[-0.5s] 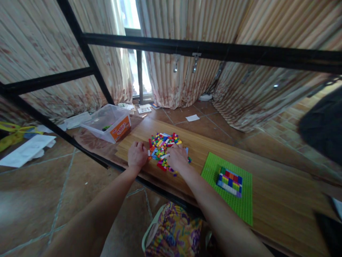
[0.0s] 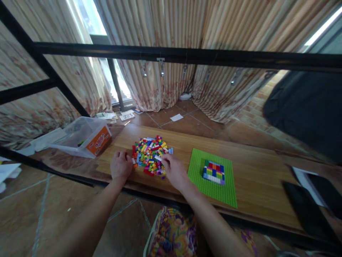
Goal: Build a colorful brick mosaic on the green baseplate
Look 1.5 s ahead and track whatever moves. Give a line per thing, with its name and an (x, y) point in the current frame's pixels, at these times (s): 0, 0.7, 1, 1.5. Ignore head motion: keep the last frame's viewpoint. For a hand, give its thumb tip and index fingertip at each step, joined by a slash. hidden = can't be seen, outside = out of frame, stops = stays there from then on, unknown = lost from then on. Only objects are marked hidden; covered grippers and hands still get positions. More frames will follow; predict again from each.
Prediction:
long white toy brick: (159, 158) (227, 185) (222, 165) (231, 170)
right hand: (162, 161)/(159, 161) (229, 189)/(225, 187) (227, 169)/(223, 169) (234, 174)/(231, 173)

